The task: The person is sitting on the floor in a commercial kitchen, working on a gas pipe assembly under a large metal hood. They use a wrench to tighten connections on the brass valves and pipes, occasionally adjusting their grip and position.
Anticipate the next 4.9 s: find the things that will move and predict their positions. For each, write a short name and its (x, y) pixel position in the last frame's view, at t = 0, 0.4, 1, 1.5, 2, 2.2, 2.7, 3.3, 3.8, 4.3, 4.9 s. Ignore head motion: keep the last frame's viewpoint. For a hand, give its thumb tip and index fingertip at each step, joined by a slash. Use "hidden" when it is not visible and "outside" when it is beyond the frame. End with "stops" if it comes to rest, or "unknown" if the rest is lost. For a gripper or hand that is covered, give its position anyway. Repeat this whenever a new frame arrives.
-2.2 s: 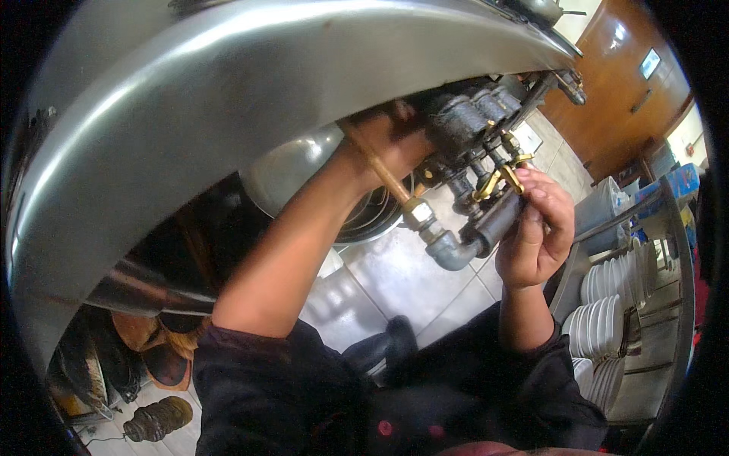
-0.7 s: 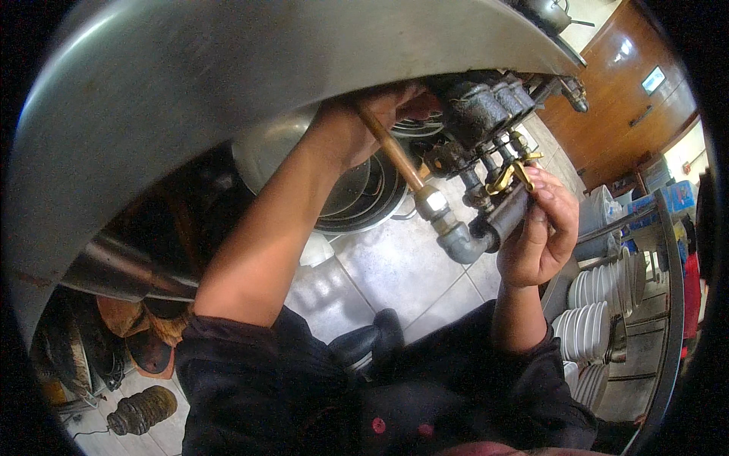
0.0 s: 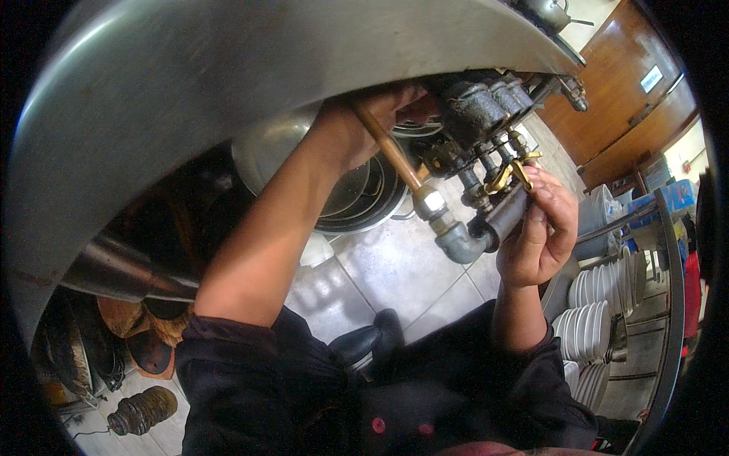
small crumpled white scraps: hidden hidden (531, 230) (531, 229) (527, 231) (528, 231) (528, 229) hidden hidden hidden (555, 202)
left hand: (418, 87)/(422, 80) (381, 152)/(383, 128) (410, 125)/(400, 98) (408, 126)/(406, 96) (393, 118)/(386, 97) (394, 115)/(387, 95) (401, 108)/(395, 95) (391, 132)/(387, 105) (411, 122)/(415, 106) (383, 117)/(385, 102) (381, 145)/(374, 131)
right hand: (538, 202)/(540, 193) (522, 204)/(527, 194) (520, 209)/(526, 199) (519, 208)/(525, 199) (513, 209)/(521, 200) (513, 209)/(523, 202) (514, 208)/(522, 199) (494, 203)/(506, 188) (505, 204)/(514, 194) (504, 209)/(516, 197) (544, 190)/(539, 197)

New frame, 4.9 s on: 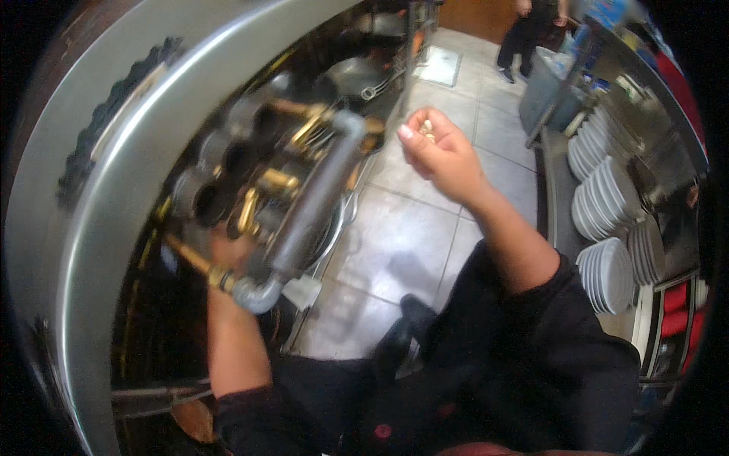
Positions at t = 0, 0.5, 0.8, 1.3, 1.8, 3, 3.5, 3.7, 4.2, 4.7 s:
small crumpled white scraps: (427, 129) (362, 183) (362, 216) (365, 202) (370, 174) stops
left hand: (249, 207)/(243, 196) (324, 196)/(325, 193) (336, 198)/(333, 191) (304, 209)/(301, 196) (252, 173)/(245, 141) (210, 151)/(230, 140) (225, 166)/(221, 147) (223, 165)/(217, 149) (225, 168)/(221, 155) (220, 169)/(213, 166)
right hand: (402, 130)/(408, 138) (369, 181)/(353, 186) (355, 202)/(357, 214) (360, 194)/(364, 203) (360, 180)/(348, 172) (368, 185)/(354, 171) stops

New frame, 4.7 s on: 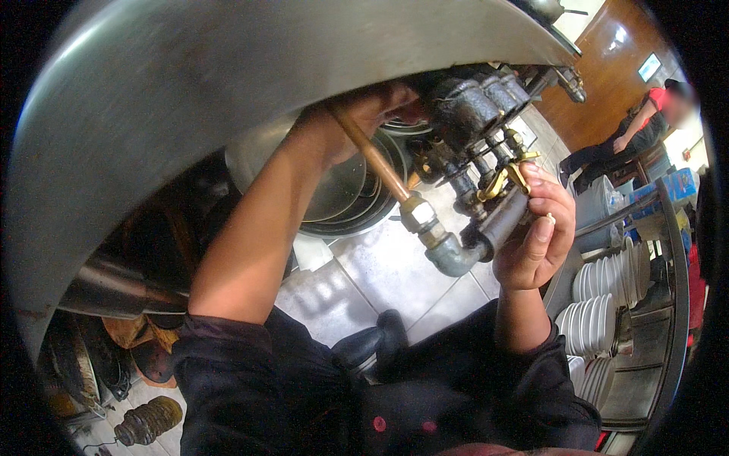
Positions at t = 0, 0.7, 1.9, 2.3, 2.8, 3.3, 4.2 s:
small crumpled white scraps: (550, 218) (549, 217) (542, 219) (519, 218) stops
left hand: (413, 104)/(402, 95) (403, 91)/(410, 95) (376, 138)/(378, 125) (356, 133)/(352, 112) (372, 127)/(373, 121) (366, 125)/(367, 113) (372, 124)/(371, 113)
right hand: (547, 221)/(534, 202) (546, 221)/(532, 202) (532, 219)/(525, 201) (511, 218)/(517, 209) stops

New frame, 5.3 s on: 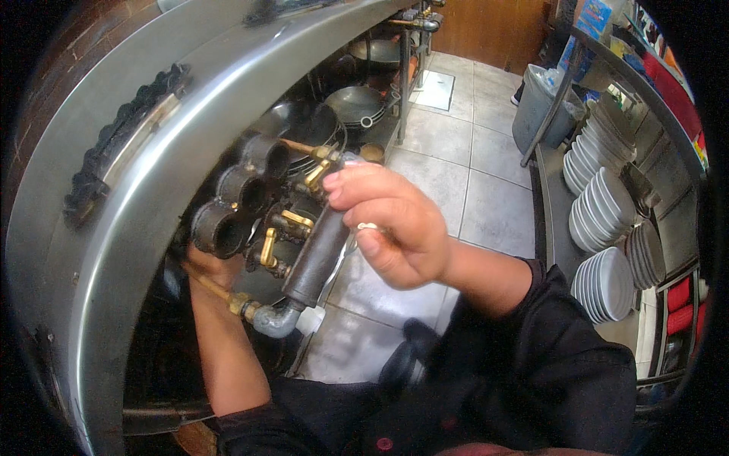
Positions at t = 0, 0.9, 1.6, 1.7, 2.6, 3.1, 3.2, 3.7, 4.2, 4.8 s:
small crumpled white scraps: (367, 227) (365, 231) (407, 173) (424, 193) (392, 211) (400, 209) (403, 209) (405, 209) (354, 94) hidden
left hand: (241, 222)/(230, 196) (352, 235)/(350, 231) (265, 217)/(263, 205) (252, 211)/(250, 197) (275, 199)/(273, 173) (223, 184)/(225, 163) (225, 180)/(227, 158) (232, 179)/(235, 151) (260, 357)/(255, 356) (343, 334)/(337, 334)
right hand: (358, 235)/(352, 222) (365, 231)/(357, 240) (403, 188)/(401, 185) (408, 199)/(400, 182) (392, 222)/(374, 210) (398, 220)/(382, 208) (403, 219)/(386, 204) (406, 220)/(389, 204) (357, 95)/(344, 91) (257, 195)/(235, 204)

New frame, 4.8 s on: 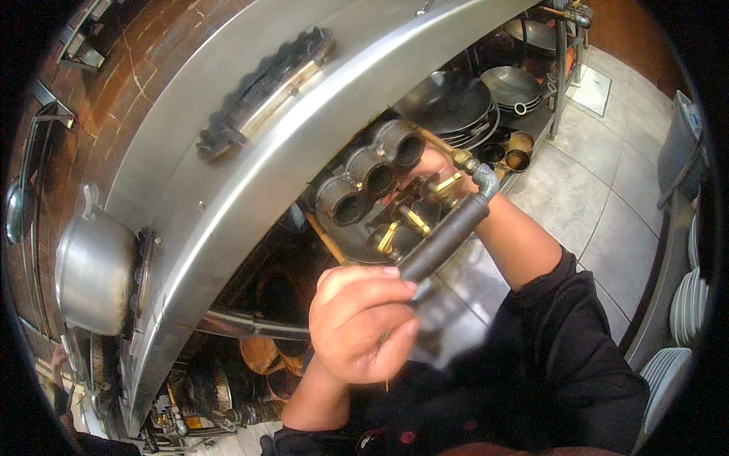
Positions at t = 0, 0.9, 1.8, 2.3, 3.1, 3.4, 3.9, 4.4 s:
small crumpled white scraps: hidden hidden (494, 170) (474, 241) (485, 240) (492, 239) (477, 249) (477, 250)
left hand: (414, 315)/(408, 313) (416, 313)/(400, 310) (316, 273)/(317, 271) (356, 188)/(351, 169) (406, 183)/(402, 161) (398, 178)/(400, 167) (357, 167)/(349, 165) (369, 173)/(360, 166)
right hand: (392, 170)/(371, 171) (387, 195)/(374, 184) (507, 171)/(489, 163) (470, 266)/(478, 242) (487, 255)/(488, 236) (495, 250)/(495, 232) (476, 268)/(483, 249) (475, 267)/(483, 251)

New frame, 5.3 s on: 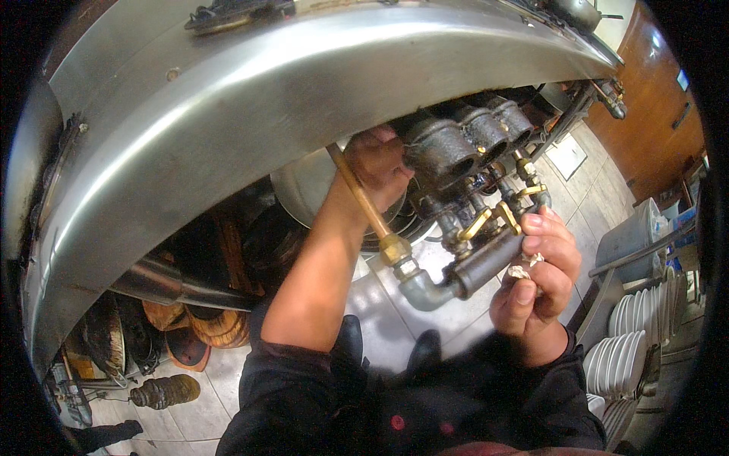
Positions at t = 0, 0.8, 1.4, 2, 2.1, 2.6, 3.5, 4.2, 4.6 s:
small crumpled white scraps: (523, 268) (532, 274) (529, 264) (531, 260) (530, 260) (532, 260) (525, 266) (524, 270) (587, 259)
left hand: (390, 140)/(421, 126) (448, 172)/(449, 142) (442, 170)/(429, 144) (454, 175)/(455, 131) (449, 175)/(449, 133) (440, 171)/(438, 143) (428, 164)/(434, 141) (424, 184)/(441, 152) (360, 153)/(347, 126)
right hand: (517, 283)/(526, 269) (533, 291)/(536, 271) (532, 283)/(532, 254) (535, 277)/(533, 247) (535, 277)/(532, 248) (537, 276)/(534, 250) (522, 279)/(529, 266) (519, 284)/(528, 271) (590, 284)/(591, 248)

